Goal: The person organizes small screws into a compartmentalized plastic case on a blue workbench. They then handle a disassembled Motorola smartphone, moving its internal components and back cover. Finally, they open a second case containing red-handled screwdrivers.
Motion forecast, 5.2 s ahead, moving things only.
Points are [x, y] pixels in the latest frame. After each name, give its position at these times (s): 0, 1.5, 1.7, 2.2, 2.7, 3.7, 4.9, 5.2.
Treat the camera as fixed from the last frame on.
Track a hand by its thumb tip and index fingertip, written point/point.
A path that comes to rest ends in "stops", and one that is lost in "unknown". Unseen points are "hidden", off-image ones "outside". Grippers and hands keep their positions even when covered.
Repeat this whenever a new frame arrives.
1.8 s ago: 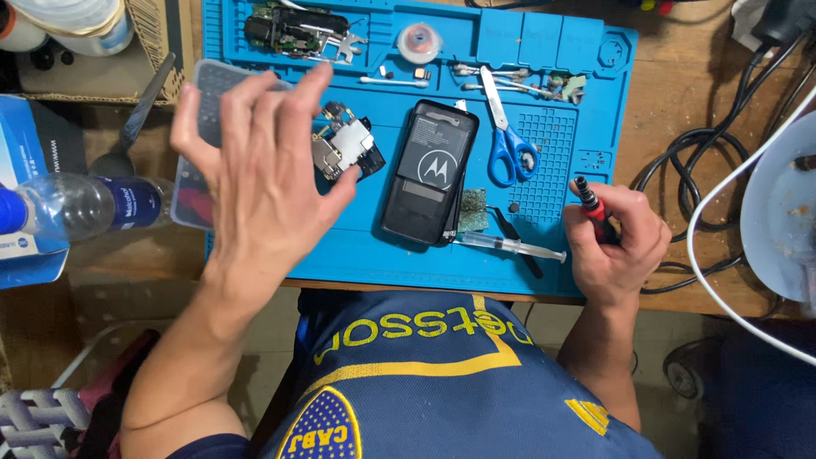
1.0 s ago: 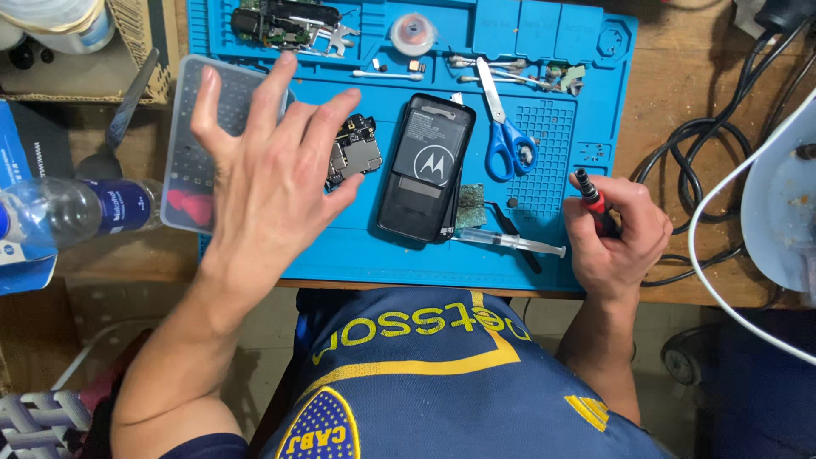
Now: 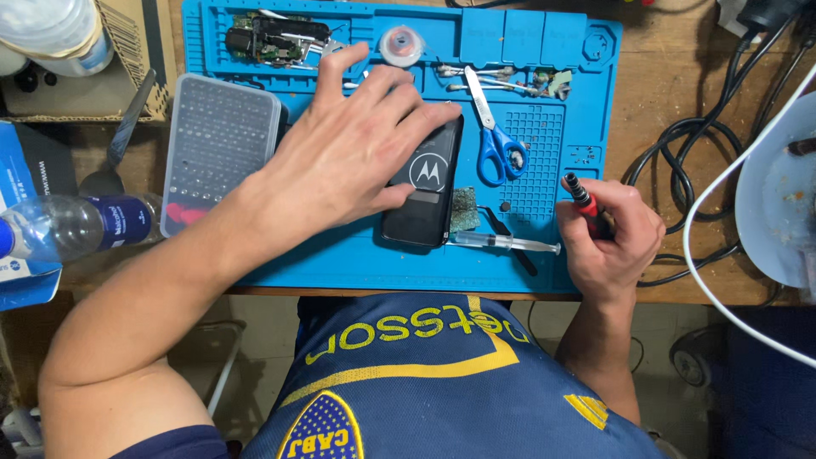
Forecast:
red and black screwdriver: [587, 205] [583, 200] [581, 201] [582, 203] [581, 205] [582, 206] [527, 228] [449, 239]
phone motherboard: [350, 152] [350, 152] [370, 136] [359, 141] [412, 187] hidden hidden hidden
Motorola battery: [430, 159] [347, 157] [350, 160] [352, 168] [412, 211] [422, 206] [340, 208] [340, 208]
black phone back cover: [420, 198] [420, 198] [420, 198] [420, 198] [420, 198] [430, 175] [343, 163] [343, 172]
left hand: [412, 194]/[449, 112] [360, 197]/[349, 109] [346, 181]/[339, 120] [352, 180]/[339, 136] [408, 222]/[422, 180] [403, 261]/[482, 135] [344, 248]/[380, 117] [348, 246]/[381, 117]
right hand: [568, 202]/[576, 193] [562, 198]/[570, 186] [562, 200]/[571, 190] [563, 200]/[572, 190] [559, 203]/[569, 192] [559, 206]/[569, 192] [492, 238]/[496, 217] [434, 249]/[437, 223]

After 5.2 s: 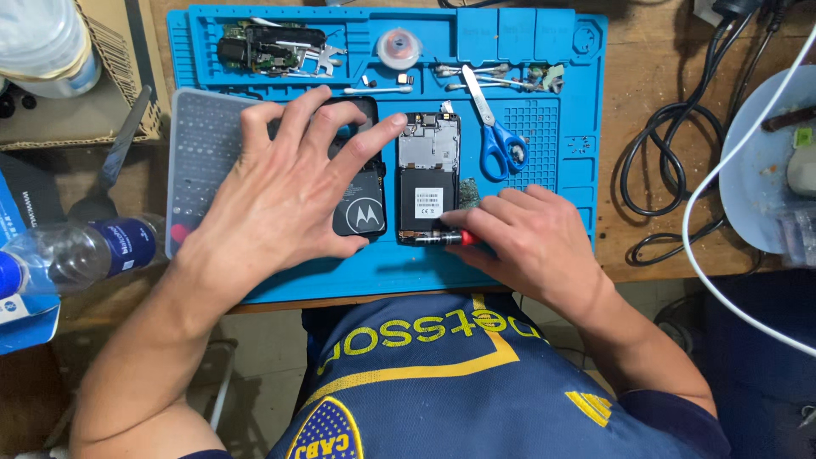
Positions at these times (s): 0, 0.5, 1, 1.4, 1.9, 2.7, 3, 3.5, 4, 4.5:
red and black screwdriver: [464, 237] [465, 250] [607, 238] [665, 268] [660, 265] [655, 258] [655, 260] [638, 270] [636, 243] [623, 108]
phone display assembly: [428, 177] [430, 178] [501, 188] [560, 226] [554, 222] [547, 217] [547, 217] [542, 219] [541, 203] [491, 156]
left hand: [364, 253]/[396, 123] [358, 253]/[393, 125] [365, 265]/[395, 134] [429, 188]/[436, 119] [450, 118]/[436, 139] [336, 153]/[317, 142] [343, 161]/[327, 161] [357, 274]/[383, 124] [358, 270]/[384, 131] [339, 289]/[358, 127]
right hand: [449, 248]/[451, 223] [450, 250]/[458, 234] [573, 193]/[568, 203] [636, 250]/[644, 232] [632, 238]/[635, 232] [628, 216]/[635, 225] [628, 216]/[635, 225] [598, 232]/[626, 225] [594, 206]/[615, 200] [548, 129]/[559, 101]

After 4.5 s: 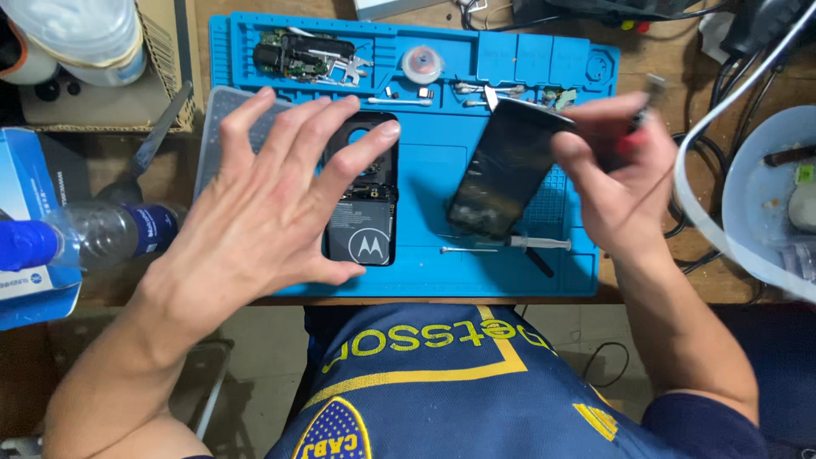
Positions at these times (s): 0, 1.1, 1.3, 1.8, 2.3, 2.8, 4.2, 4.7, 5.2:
red and black screwdriver: [635, 131] [550, 205] [557, 251] [558, 258] [574, 254] [583, 247] [479, 218] [450, 203] [506, 201]
Motorola battery: [361, 233] [361, 233] [361, 233] [361, 233] [361, 233] [404, 231] [372, 202] stops
black phone back cover: [366, 187] [366, 187] [366, 187] [366, 187] [366, 187] [398, 188] [367, 176] stops
clear syringe: [515, 241] [515, 241] [515, 241] [520, 240] [528, 241] [535, 230] [449, 187] [440, 195] [440, 195]
left hand: [353, 286]/[389, 131] [390, 274]/[416, 131] [395, 274]/[425, 135] [388, 268]/[446, 139] [386, 266]/[434, 154] [393, 264]/[419, 201] [357, 265]/[360, 152] [356, 253]/[370, 174] [393, 262]/[386, 248]
right hand: [564, 146]/[574, 122] [511, 230]/[513, 198] [530, 264]/[534, 242] [535, 261]/[540, 241] [540, 256]/[551, 240] [547, 253]/[566, 241] [449, 235]/[489, 239] [429, 205]/[464, 216] [471, 203]/[485, 175]

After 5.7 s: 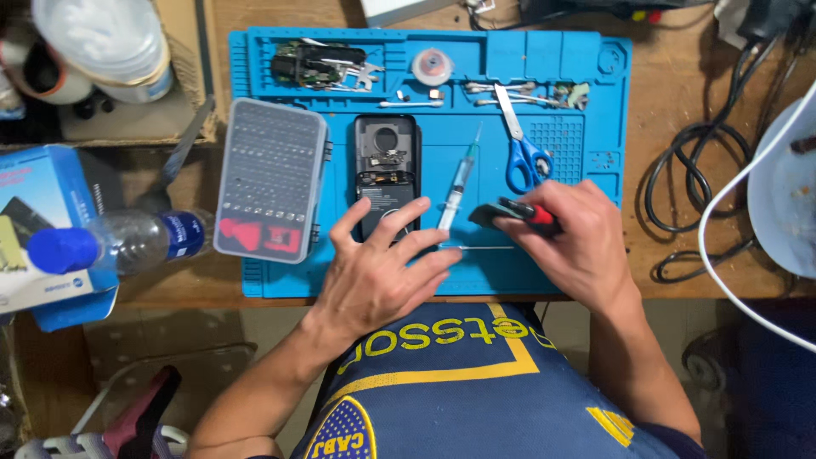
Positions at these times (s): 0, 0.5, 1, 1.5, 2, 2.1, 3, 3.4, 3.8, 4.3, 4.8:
red and black screwdriver: [535, 215] [507, 264] [548, 186] [544, 19] [435, 64] [432, 64] outside outside outside outside [558, 232]
dirty green sponge square: [488, 215] [451, 262] [474, 192] [478, 37] [484, 42] stops
round solder wick spool: [431, 66] [431, 66] [431, 66] [431, 66] [420, 71] [420, 68] [376, 1] outside hidden hidden hidden
left hand: [451, 274]/[455, 258] [446, 275]/[438, 260] [436, 268]/[427, 238] [430, 263]/[431, 261] [438, 265]/[437, 265] [437, 266]/[436, 265] [438, 270]/[439, 279] [447, 288]/[442, 274] [442, 288]/[440, 269] [410, 325]/[428, 298] [308, 226]/[227, 192]
right hand: [503, 228]/[518, 220] [455, 286]/[474, 280] [509, 209]/[515, 205] [509, 46]/[532, 74] [423, 87]/[428, 50] [422, 86]/[429, 52] [388, 20]/[427, 13] outside outside outside [523, 242]/[488, 244]

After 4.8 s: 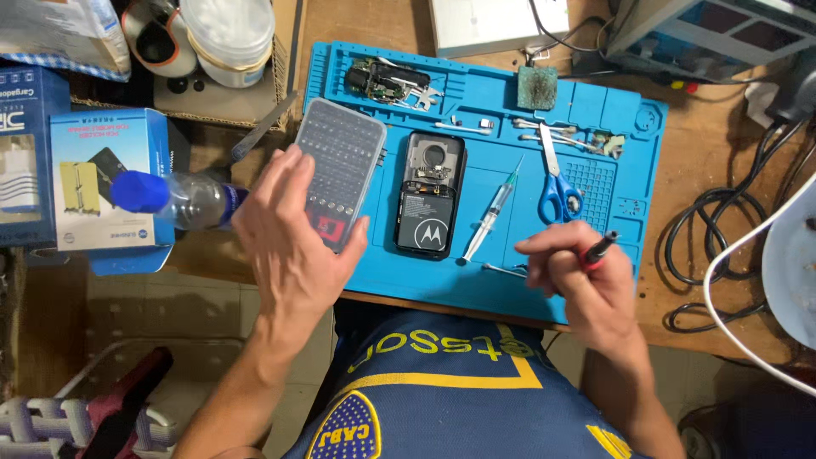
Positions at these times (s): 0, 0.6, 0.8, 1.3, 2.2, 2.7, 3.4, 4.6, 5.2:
red and black screwdriver: [594, 254] [517, 262] [528, 249] [590, 251] [607, 252] [614, 247] [633, 312] [496, 234] [493, 244]
tool case with clear lids: [334, 175] [357, 191] [393, 196] [533, 221] [493, 241] stops
left hand: [360, 218]/[306, 172] [373, 233]/[320, 186] [405, 255]/[319, 203] [505, 277]/[497, 165] [471, 222]/[523, 217] [469, 208]/[523, 214] [451, 210]/[512, 220] [450, 201]/[526, 206] [449, 200]/[525, 205]
right hand: [560, 258]/[525, 257] [497, 270]/[467, 266] [499, 252]/[473, 239] [552, 257]/[567, 235] [552, 263]/[556, 246] [557, 263]/[567, 251] [656, 334]/[596, 320] [476, 287]/[502, 227] [473, 319]/[491, 237]

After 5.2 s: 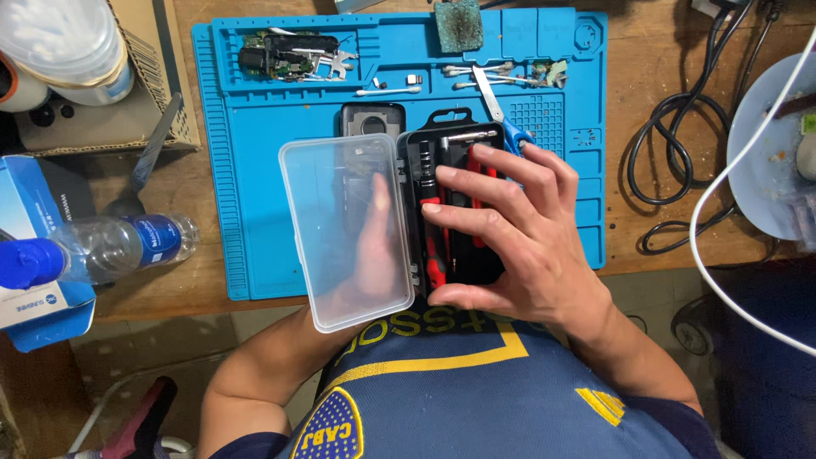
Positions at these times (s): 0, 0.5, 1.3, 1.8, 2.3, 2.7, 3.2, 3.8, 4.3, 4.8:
red and black screwdriver: [432, 223] [419, 235] [426, 222] [422, 222] [423, 221] [427, 225] [437, 230] [436, 225] stops
black curved tweezers: hidden [532, 237] [538, 233] [553, 198] [555, 193] [542, 209] [490, 192] [475, 194] [475, 197] [474, 202]
left hand: [380, 180]/[467, 165] [366, 182]/[490, 187] [378, 176]/[492, 151] [367, 174]/[477, 150] [372, 181]/[474, 151] [370, 188]/[468, 172] [381, 191]/[479, 187] [377, 190]/[470, 174] stops
right hand: [427, 310]/[429, 215] [560, 270]/[569, 157] [522, 238]/[547, 236] [545, 210]/[568, 204] [560, 195]/[575, 138] [544, 224]/[579, 184] [482, 214]/[507, 191] [471, 210]/[477, 187] [475, 223]/[477, 179] [472, 228]/[477, 173]

